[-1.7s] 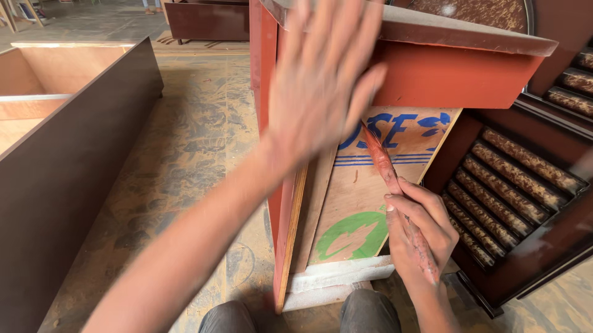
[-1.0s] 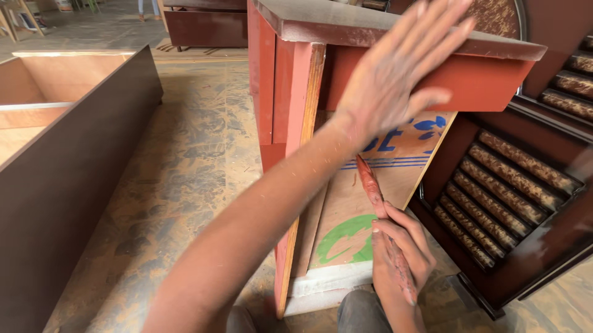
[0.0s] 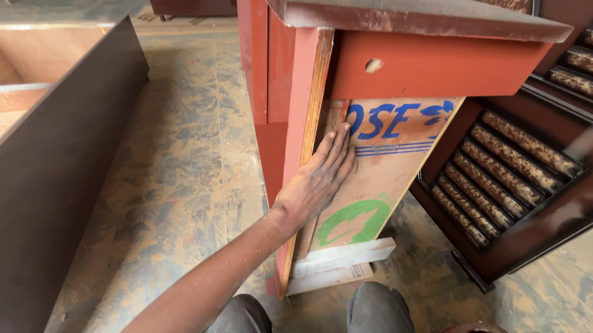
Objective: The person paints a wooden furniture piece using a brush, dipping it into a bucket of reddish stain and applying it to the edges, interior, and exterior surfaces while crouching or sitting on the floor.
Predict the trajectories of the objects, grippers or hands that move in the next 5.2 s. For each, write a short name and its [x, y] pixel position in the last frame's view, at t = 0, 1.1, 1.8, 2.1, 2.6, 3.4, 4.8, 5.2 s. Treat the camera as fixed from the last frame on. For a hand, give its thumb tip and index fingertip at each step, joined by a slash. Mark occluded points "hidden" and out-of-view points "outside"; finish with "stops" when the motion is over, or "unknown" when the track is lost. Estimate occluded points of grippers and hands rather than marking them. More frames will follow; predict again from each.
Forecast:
wide paintbrush coated in red stain: hidden hidden hidden hidden outside outside [447, 149] [442, 146]
left hand: [337, 185]/[350, 146] [335, 213]/[346, 180] [449, 71]/[421, 14] [523, 119]/[535, 54] [371, 241]/[379, 227] [345, 242]/[334, 239] [353, 206]/[368, 179] [357, 203]/[367, 183]
right hand: [488, 276]/[488, 276] [454, 213]/[456, 217] [456, 204]/[460, 212] [472, 217]/[476, 226] outside outside [435, 171]/[441, 158] [432, 170]/[439, 154]

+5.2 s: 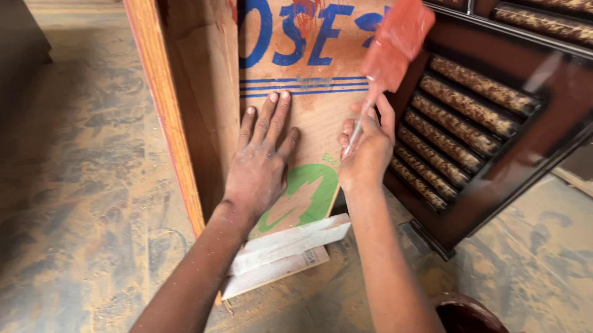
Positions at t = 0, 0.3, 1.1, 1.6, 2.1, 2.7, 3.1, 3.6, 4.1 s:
wide paintbrush coated in red stain: [383, 74] [405, 52] [413, 61] [402, 72] [390, 77] [355, 67] [365, 76] [288, 82] [296, 88]
left hand: [283, 157]/[294, 130] [284, 160]/[294, 132] [283, 162]/[289, 137] [283, 162]/[287, 144] [284, 170]/[290, 143] [277, 187]/[280, 172] [271, 184]/[275, 168] [240, 178]/[245, 163] [237, 184]/[243, 164]
right hand: [373, 107]/[380, 87] [390, 90]/[397, 70] [397, 97]/[402, 75] [395, 102]/[398, 81] [382, 106]/[386, 85] [346, 102]/[350, 78] [342, 106]/[358, 82] [301, 126]/[300, 98] [308, 123]/[314, 95]

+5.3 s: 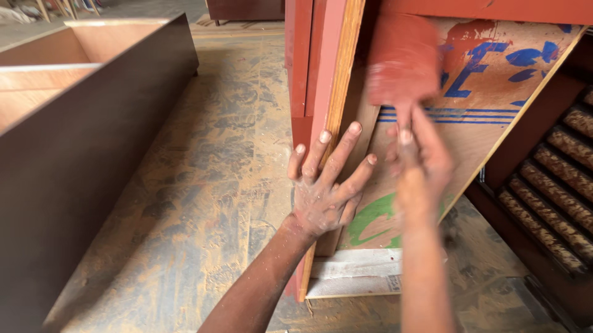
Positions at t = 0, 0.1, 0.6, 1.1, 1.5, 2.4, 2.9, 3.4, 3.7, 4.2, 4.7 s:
wide paintbrush coated in red stain: [404, 95] [410, 115] [402, 114] [416, 123] [427, 141] outside outside outside [442, 120] [433, 47] [469, 36]
left hand: [356, 179]/[372, 157] [356, 178]/[370, 157] [356, 176]/[367, 155] [357, 179]/[371, 158] [366, 186]/[381, 166] [387, 237]/[412, 231] [374, 241]/[414, 237] [363, 175]/[373, 155] [279, 122]/[271, 98] [309, 119]/[296, 87] [298, 118]/[287, 95]
right hand: [397, 135]/[408, 108] [393, 152]/[404, 128] [395, 152]/[405, 126] [411, 169]/[424, 141] [466, 189]/[433, 155] outside outside outside [464, 126]/[444, 116] [483, 50]/[462, 42] [521, 41]/[498, 27]

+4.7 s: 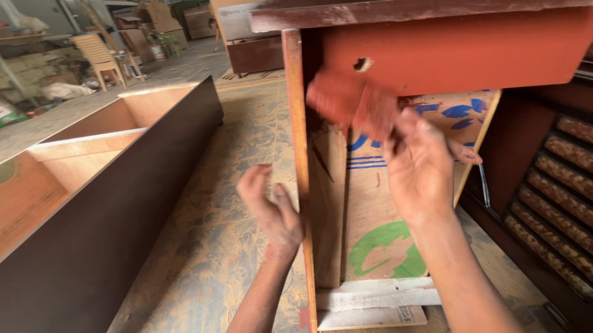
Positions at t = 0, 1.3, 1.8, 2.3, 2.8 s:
wide paintbrush coated in red stain: [387, 118] [372, 198] [354, 209] [366, 168] [356, 235]
left hand: [275, 182]/[266, 168] [268, 209]/[260, 194] [273, 218]/[263, 201] [280, 220]/[276, 208] [287, 219]/[280, 202]
right hand: [420, 121]/[406, 111] [374, 190]/[366, 186] [367, 202]/[358, 205] [403, 173]/[382, 183] [357, 232]/[350, 233]

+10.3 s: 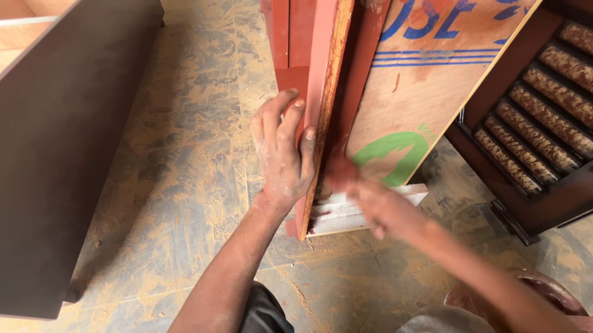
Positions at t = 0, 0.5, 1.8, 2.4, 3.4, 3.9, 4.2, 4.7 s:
wide paintbrush coated in red stain: [357, 188] [453, 19] [350, 166] [334, 232] [345, 211] [334, 212] [364, 175] [400, 176]
left hand: [309, 125]/[298, 102] [316, 127]/[307, 103] [300, 123]/[288, 103] [327, 141]/[305, 112] unknown
right hand: [376, 137]/[369, 123] [431, 46]/[431, 34] [352, 180]/[343, 177] [350, 262]/[335, 246] [356, 225]/[347, 223] [338, 216]/[337, 218] [361, 203]/[358, 201] [396, 183]/[400, 178]

